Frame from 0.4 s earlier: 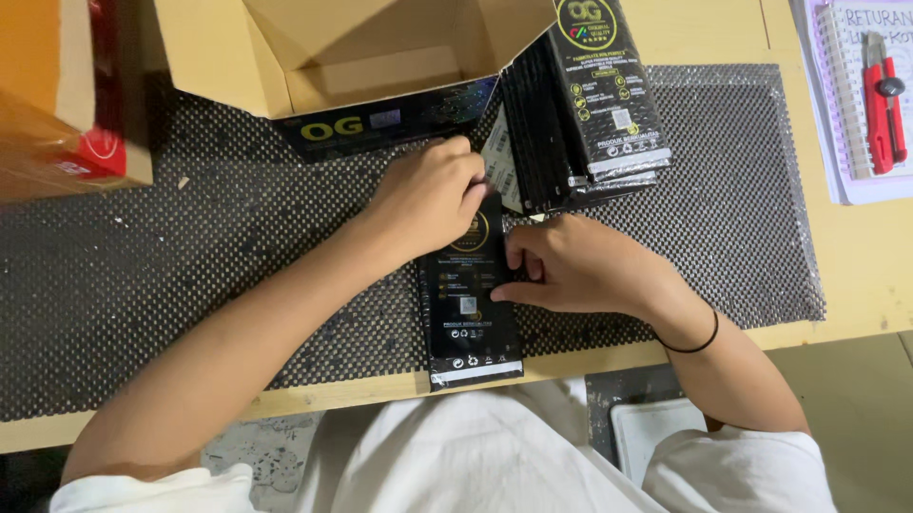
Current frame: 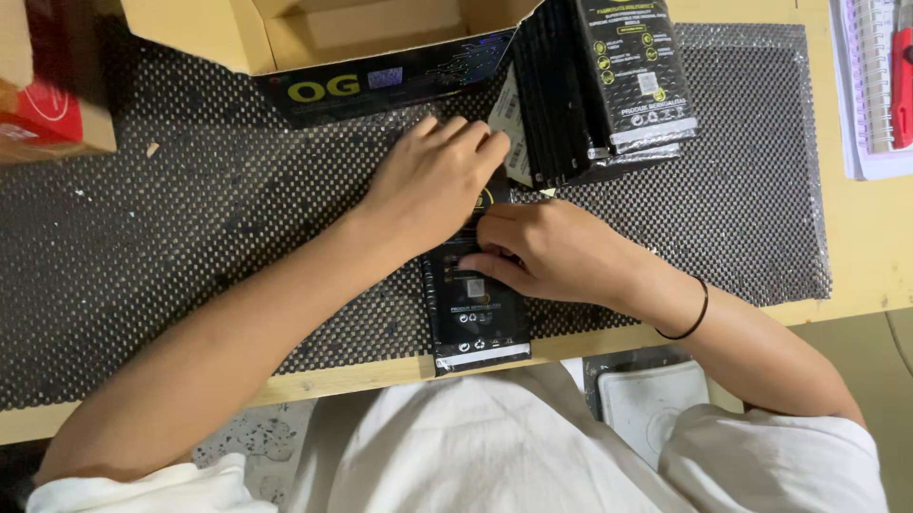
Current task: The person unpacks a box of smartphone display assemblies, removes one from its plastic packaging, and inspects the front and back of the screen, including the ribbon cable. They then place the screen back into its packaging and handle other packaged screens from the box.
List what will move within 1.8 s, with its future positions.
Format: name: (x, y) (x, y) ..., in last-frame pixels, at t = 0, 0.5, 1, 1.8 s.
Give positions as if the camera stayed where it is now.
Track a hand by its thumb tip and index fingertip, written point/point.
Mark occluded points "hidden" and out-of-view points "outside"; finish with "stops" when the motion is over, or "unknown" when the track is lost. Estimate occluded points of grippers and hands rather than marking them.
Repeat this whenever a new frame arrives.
right hand: (467, 263)/(494, 258) (455, 270)/(488, 265) (458, 292)/(492, 286) (453, 307)/(496, 308)

